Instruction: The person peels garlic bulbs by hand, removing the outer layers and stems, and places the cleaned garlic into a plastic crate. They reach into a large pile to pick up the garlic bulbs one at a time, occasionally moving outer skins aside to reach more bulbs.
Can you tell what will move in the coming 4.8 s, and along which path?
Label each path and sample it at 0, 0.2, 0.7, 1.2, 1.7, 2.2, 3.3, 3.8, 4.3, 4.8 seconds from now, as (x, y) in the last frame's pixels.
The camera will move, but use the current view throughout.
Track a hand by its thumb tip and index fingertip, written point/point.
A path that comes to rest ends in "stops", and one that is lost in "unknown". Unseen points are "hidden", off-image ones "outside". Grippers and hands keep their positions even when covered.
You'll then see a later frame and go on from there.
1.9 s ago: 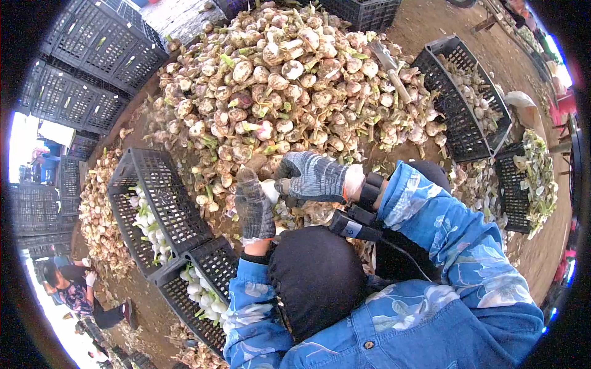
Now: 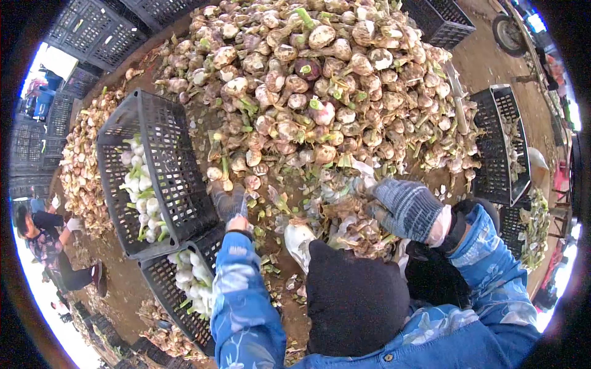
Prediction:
garlic bulb with long green stem: (227, 183) (225, 181) (241, 178) (372, 203) (443, 217) (507, 234) (505, 253) (499, 260) (494, 253) (472, 233)
pale green and white garlic husk: hidden hidden hidden hidden hidden hidden (508, 223) (504, 226) (510, 228) (537, 187)
left hand: (242, 206)/(233, 198) (230, 192)/(225, 188) (243, 179)/(240, 175) (319, 194)/(318, 179) (417, 201)/(397, 171) (530, 212)/(495, 186) (511, 254)/(497, 229) (507, 258)/(495, 230) (493, 230)/(480, 212) (470, 226)/(477, 209)
right hand: (377, 208)/(374, 195) (377, 210)/(378, 197) (365, 215)/(361, 204) (375, 194)/(364, 201) (444, 205)/(423, 212) (512, 224)/(497, 213) (504, 235)/(494, 225) (501, 235)/(492, 226) (516, 232)/(506, 222) (534, 203)/(524, 196)

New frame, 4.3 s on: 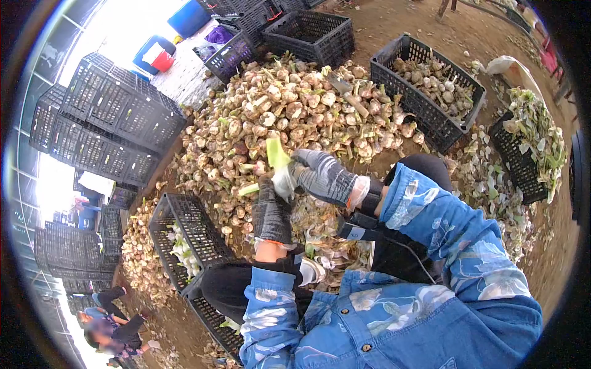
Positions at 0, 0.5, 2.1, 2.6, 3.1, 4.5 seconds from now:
garlic bulb with long green stem: (272, 186) (255, 184) (187, 280) (165, 264) hidden hidden
garlic bulb with pale stem: (226, 231) (226, 231) (226, 231) (226, 231) (233, 235) (244, 176)
pale green and white garlic husk: (280, 166) (313, 119) hidden hidden hidden hidden
left hand: (264, 176)/(279, 171) (239, 182)/(250, 173) (183, 272)/(181, 267) (168, 273)/(170, 268) (241, 247)/(233, 241) (240, 177)/(233, 163)
right hand: (294, 163)/(291, 163) (314, 132)/(307, 135) (289, 207)/(284, 206) (280, 215)/(278, 211) (287, 207)/(288, 200) (242, 165)/(248, 176)

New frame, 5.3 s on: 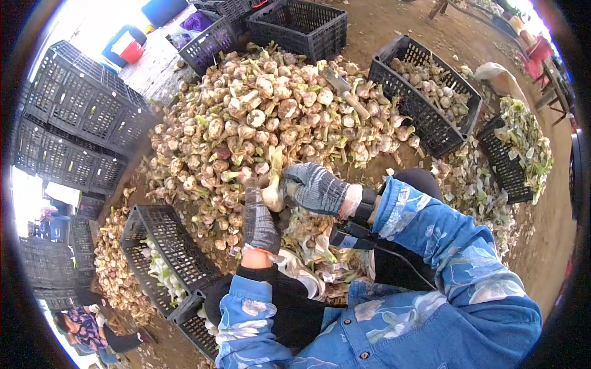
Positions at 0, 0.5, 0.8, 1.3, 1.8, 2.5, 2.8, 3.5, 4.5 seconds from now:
garlic bulb with pale stem: (273, 194) (271, 193) (278, 191) (280, 183) (274, 188) (269, 193) (281, 193) (280, 188) (225, 182)
pale green and white garlic husk: hidden hidden hidden hidden hidden hidden (285, 173) (289, 167) (308, 131)
left hand: (256, 178)/(268, 176) (242, 174)/(267, 170) (257, 175)/(277, 176) (281, 179)/(282, 174) (283, 185)/(281, 178) (280, 188)/(257, 179) (278, 189)/(280, 182) (275, 186)/(283, 177) (209, 184)/(224, 173)
right hand: (288, 186)/(284, 186) (281, 184)/(284, 187) (290, 180)/(290, 181) (297, 169)/(298, 170) (293, 172)/(291, 169) (292, 171)/(296, 168) (293, 171)/(291, 175) (295, 171)/(292, 168) (318, 128)/(309, 133)

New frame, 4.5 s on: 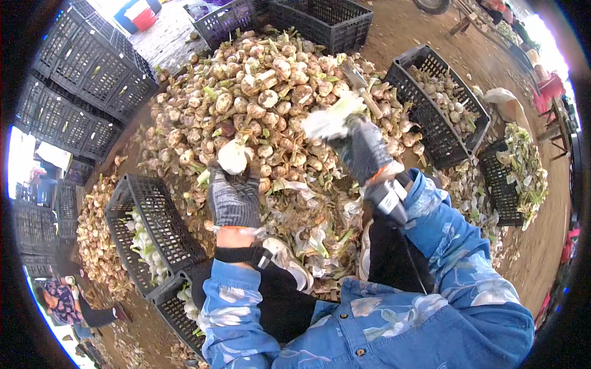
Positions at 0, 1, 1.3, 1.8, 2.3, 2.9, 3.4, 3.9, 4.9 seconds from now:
garlic bulb with pale stem: (233, 158) (272, 184) (270, 180) (262, 180) (271, 181) (261, 184) (254, 190) (126, 243) hidden
left hand: (216, 157)/(234, 147) (276, 174)/(263, 161) (261, 161)/(255, 157) (236, 157)/(250, 153) (249, 157)/(260, 154) (249, 164)/(257, 158) (234, 172)/(246, 171) (112, 229)/(127, 217) (235, 180)/(253, 172)
right hand: (342, 117)/(332, 120) (290, 182)/(285, 184) (287, 180)/(291, 182) (282, 185)/(288, 180) (289, 175)/(286, 171) (285, 186)/(276, 162) (284, 229)/(283, 218) (299, 213)/(300, 206) (249, 115)/(249, 106)

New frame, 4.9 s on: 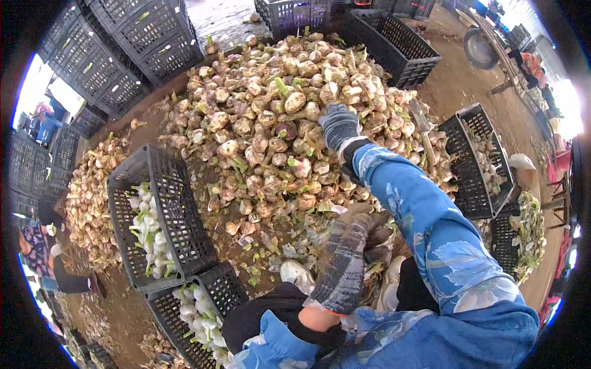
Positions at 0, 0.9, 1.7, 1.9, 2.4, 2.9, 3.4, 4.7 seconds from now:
large garlic bulb with green stem and dry leaf: (330, 110) (377, 205) (364, 205) (366, 211) (358, 205) (359, 206) (351, 216) (351, 233)
pale green and white garlic husk: hidden hidden hidden (384, 188) (382, 188) (376, 189) (377, 206) hidden
left hand: (361, 216)/(367, 206) (371, 203)/(363, 185) (357, 200)/(354, 186) (354, 193)/(367, 193) (373, 206)/(369, 198) (355, 198)/(361, 190) (345, 196)/(350, 193) (335, 203)/(335, 208)
right hand: (326, 127)/(327, 117) (394, 199)/(389, 212) (389, 201)/(386, 203) (391, 199)/(388, 202) (389, 194)/(383, 204) (382, 206)/(378, 202) (390, 207)/(377, 206) (378, 233)/(368, 235)

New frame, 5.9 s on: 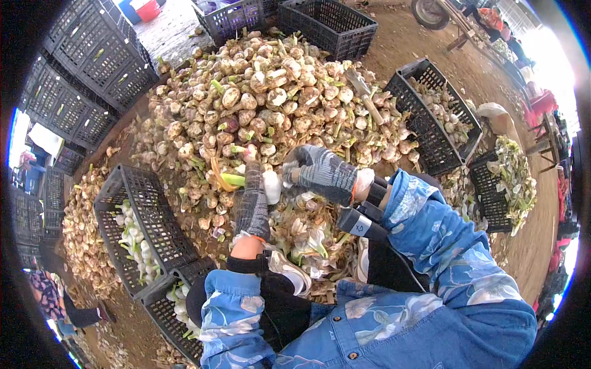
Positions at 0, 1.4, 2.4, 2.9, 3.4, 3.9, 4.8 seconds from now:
large garlic bulb with green stem and dry leaf: (270, 186) (284, 178) (143, 295) hidden hidden hidden hidden
pinkish garlic bulb with green stem: (249, 152) (249, 152) (249, 152) (249, 152) (255, 146) (311, 143) (334, 157)
left hand: (244, 165)/(261, 168) (227, 163)/(245, 161) (128, 279)/(133, 276) (218, 182)/(201, 173) (252, 141)/(242, 141) (328, 146)/(311, 137) (328, 148)/(322, 142)
right hand: (288, 174)/(286, 174) (279, 191)/(277, 170) (293, 197)/(279, 178) (298, 198)/(289, 180) (309, 192)/(312, 185) (322, 161)/(322, 151) (347, 152)/(336, 150)

